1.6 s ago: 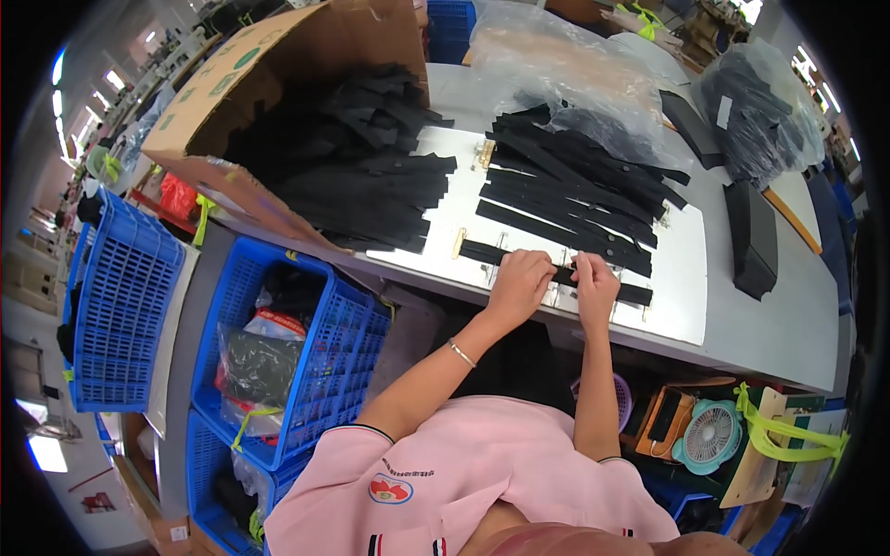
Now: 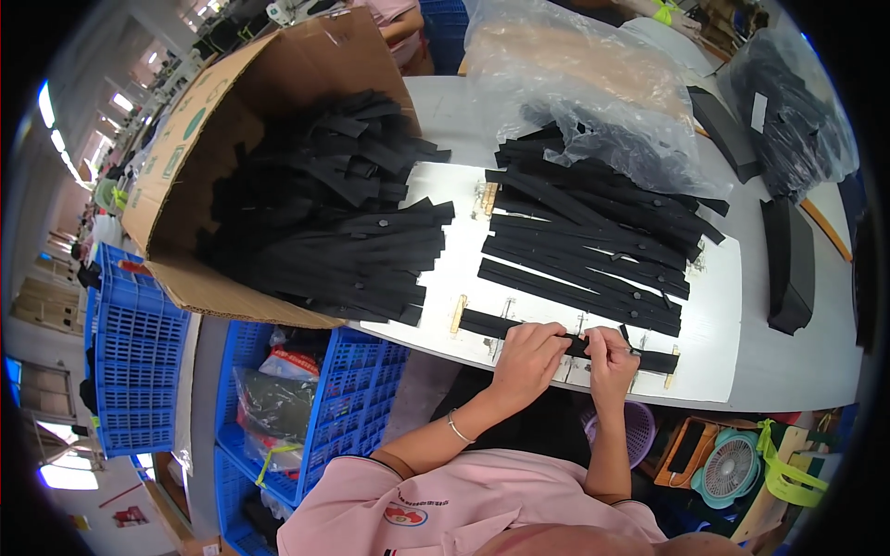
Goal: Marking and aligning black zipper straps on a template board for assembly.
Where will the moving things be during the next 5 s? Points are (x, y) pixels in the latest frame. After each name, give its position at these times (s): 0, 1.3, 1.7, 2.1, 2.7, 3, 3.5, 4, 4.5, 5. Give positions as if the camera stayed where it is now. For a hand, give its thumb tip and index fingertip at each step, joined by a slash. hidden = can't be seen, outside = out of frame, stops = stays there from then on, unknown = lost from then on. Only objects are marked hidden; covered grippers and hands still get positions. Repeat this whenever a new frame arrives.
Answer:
right hand: (593, 332)/(588, 334) (593, 330)/(587, 332) (593, 330)/(587, 332) (592, 330)/(587, 332) (591, 337)/(586, 339) (587, 335)/(586, 337) (579, 344)/(578, 354) stops

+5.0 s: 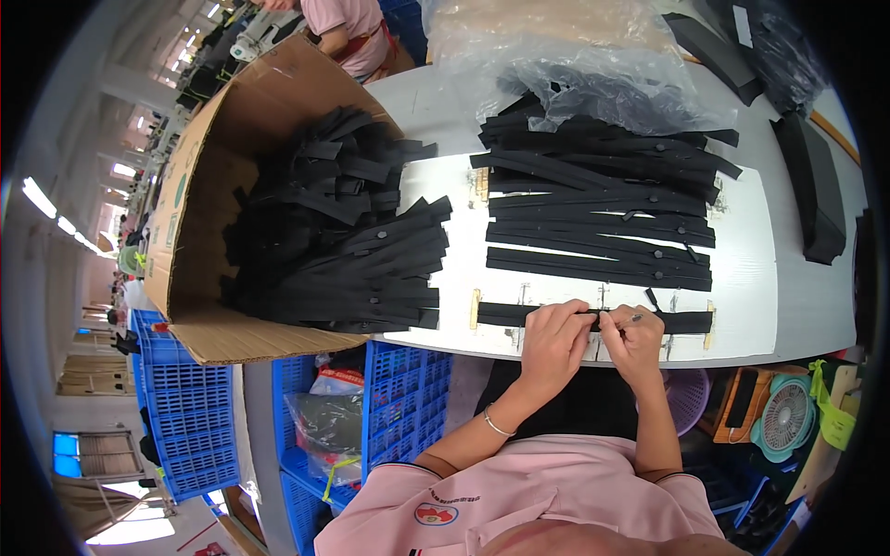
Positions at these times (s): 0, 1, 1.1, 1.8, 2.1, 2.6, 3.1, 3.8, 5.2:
marking pen: (629, 321) (639, 316) (639, 315) (641, 314) (642, 317) (653, 321) (658, 363) (679, 362) (684, 362)
right hand: (602, 315)/(608, 330) (610, 309)/(609, 320) (610, 309)/(609, 320) (613, 307)/(609, 319) (611, 309)/(610, 320) (618, 308)/(612, 310) (656, 325)/(662, 309) (682, 338)/(694, 317) (685, 340)/(698, 319)

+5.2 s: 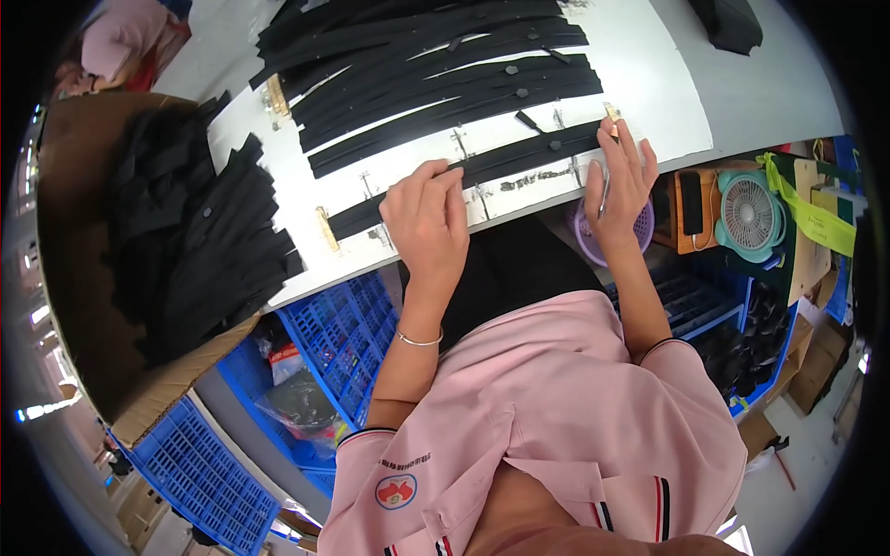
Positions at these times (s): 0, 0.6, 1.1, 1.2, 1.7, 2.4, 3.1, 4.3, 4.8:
black zipper strap: (470, 171) (470, 171) (470, 171) (470, 171) (470, 171) (470, 171) (472, 174) (431, 84) (431, 84)
marking pen: (605, 185) (601, 192) (622, 189) (632, 174) (603, 127) (606, 131) (632, 139) (627, 118) (629, 136)
left hand: (453, 186)/(456, 176) (556, 168)/(556, 153) (545, 150)/(548, 140) (546, 150)/(549, 141) (545, 160)/(548, 146) (545, 155)/(548, 144) (523, 159)/(534, 118) (248, 221)/(237, 215) (421, 161)/(419, 154)
right hand: (595, 161)/(600, 132) (596, 166)/(601, 138) (607, 149)/(601, 124) (605, 140)/(599, 119) (565, 122)/(564, 126) (569, 130)/(571, 141) (596, 126)/(587, 140) (604, 106)/(590, 113) (598, 108)/(589, 85)

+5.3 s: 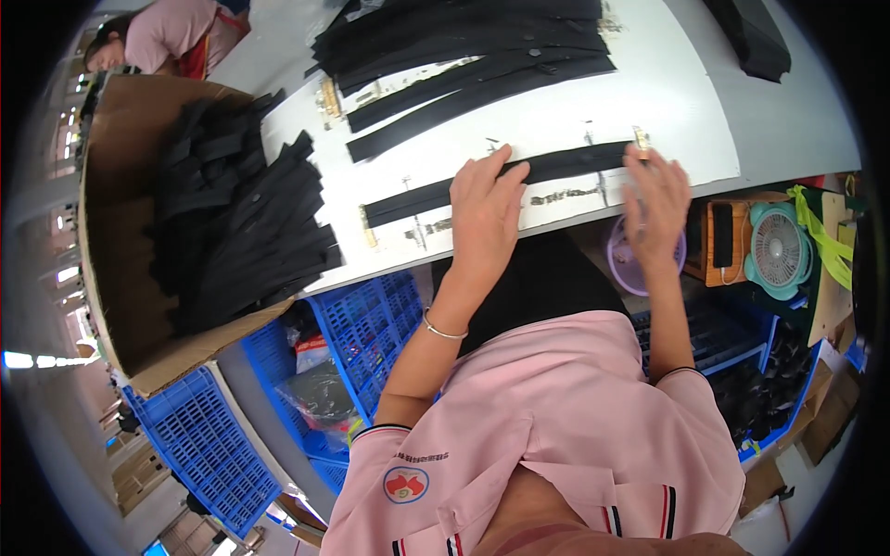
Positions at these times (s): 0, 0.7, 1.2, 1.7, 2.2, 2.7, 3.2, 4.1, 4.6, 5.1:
left hand: (521, 189)/(524, 165) (437, 229)/(415, 203) (435, 222)/(416, 202) (430, 219)/(417, 201) (430, 219)/(418, 199) (426, 220)/(416, 197) (429, 214)/(418, 193) (435, 225)/(423, 200) stops
right hand: (625, 185)/(627, 160) (642, 179)/(641, 158) (645, 178)/(644, 156) (644, 178)/(643, 156) (646, 176)/(644, 153) (645, 172)/(643, 146) (646, 166)/(645, 143) (657, 176)/(653, 151) stops

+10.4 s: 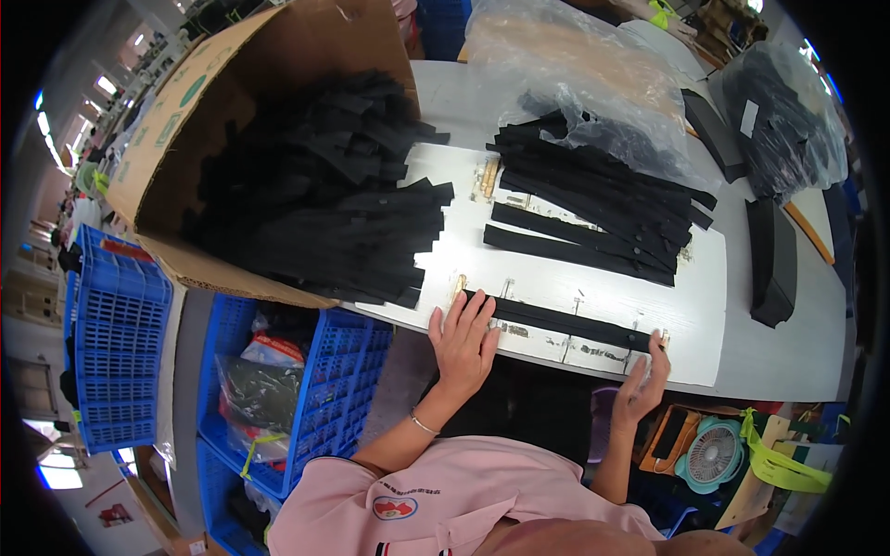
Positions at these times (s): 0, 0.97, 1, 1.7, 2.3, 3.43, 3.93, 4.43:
marking pen: (645, 371) (547, 298) (547, 297) (540, 299) (528, 308) (592, 352) stops
right hand: (644, 359)/(654, 339) (514, 292)/(515, 298) (514, 292)/(515, 297) (507, 299)/(507, 303) (516, 304)/(511, 299) (576, 333)/(580, 322) stops

